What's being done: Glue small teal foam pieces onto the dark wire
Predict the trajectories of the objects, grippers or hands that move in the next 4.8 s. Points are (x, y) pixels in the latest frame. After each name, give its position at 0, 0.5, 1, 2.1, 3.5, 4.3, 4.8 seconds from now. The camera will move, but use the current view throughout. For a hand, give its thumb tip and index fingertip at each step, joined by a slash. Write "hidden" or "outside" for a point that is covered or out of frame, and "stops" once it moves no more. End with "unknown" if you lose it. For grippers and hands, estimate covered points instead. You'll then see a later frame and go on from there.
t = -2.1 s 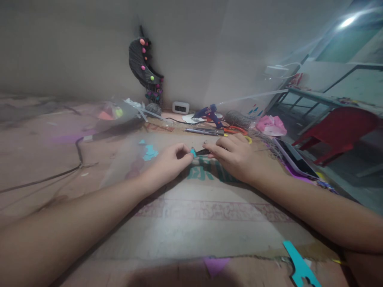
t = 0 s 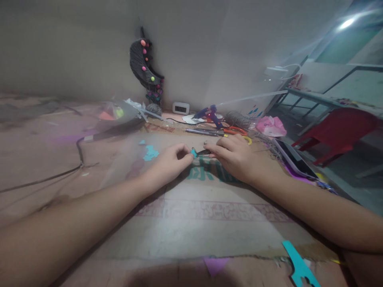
small teal foam piece on dark wire: (194, 152) (194, 153) (194, 154) (197, 154) (199, 160) (201, 156) (201, 155)
pink thread snips with black blades: (206, 151) (206, 152) (206, 153) (200, 141) stops
left hand: (193, 156)/(190, 161) (193, 157)/(190, 161) (193, 157)/(190, 162) (197, 156)/(192, 163) (199, 156)/(197, 162) stops
right hand: (211, 153)/(206, 149) (211, 155)/(205, 147) (211, 155)/(205, 149) (213, 141)/(205, 135) (201, 158)/(202, 163) (199, 158)/(202, 159) (207, 150)/(203, 152)

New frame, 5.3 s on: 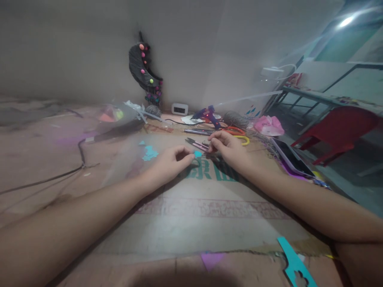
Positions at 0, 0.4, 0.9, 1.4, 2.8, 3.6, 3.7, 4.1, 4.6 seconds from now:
pink thread snips with black blades: (196, 144) (196, 144) (196, 145) (198, 145) (202, 150) (203, 150) (206, 146) (206, 145) (200, 151)
right hand: (211, 139)/(210, 141) (212, 145)/(209, 142) (204, 150)/(203, 147) (204, 151)/(202, 145) (205, 152)/(197, 147) (206, 150)/(199, 146) (208, 148)/(200, 142) (209, 147)/(201, 141) (205, 148)/(200, 142)

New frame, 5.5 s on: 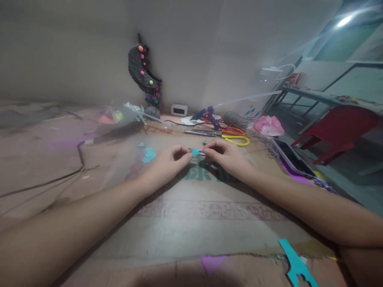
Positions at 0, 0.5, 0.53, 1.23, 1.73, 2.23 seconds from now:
dark blue hot glue gun: (206, 115) (206, 115) (206, 115) (206, 115) (205, 113) (223, 104)
right hand: (203, 150)/(203, 154) (201, 154)/(202, 158) (201, 154)/(201, 158) (226, 124)/(223, 119) (202, 121)/(207, 121) (216, 116)/(213, 118)

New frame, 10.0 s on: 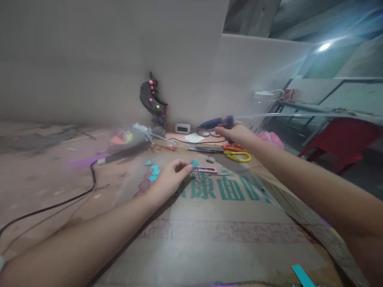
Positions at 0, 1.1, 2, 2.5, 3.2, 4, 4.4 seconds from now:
small teal foam piece on dark wire: (195, 163) (194, 163) (197, 166) (200, 170) (194, 161) (197, 166) (201, 166)
dark blue hot glue gun: (218, 124) (207, 133) stops
left hand: (194, 165)/(191, 171) (194, 165)/(190, 169) (196, 168)/(193, 173) (198, 171)/(195, 177) (194, 164)/(191, 168) (199, 172)/(193, 176) (200, 170)/(197, 172)
right hand: (214, 128)/(216, 129) (211, 151)/(215, 151) (205, 167)/(206, 170) (206, 168)/(206, 170) (199, 177)/(195, 176) (199, 171)/(198, 170) (201, 171)/(204, 172)

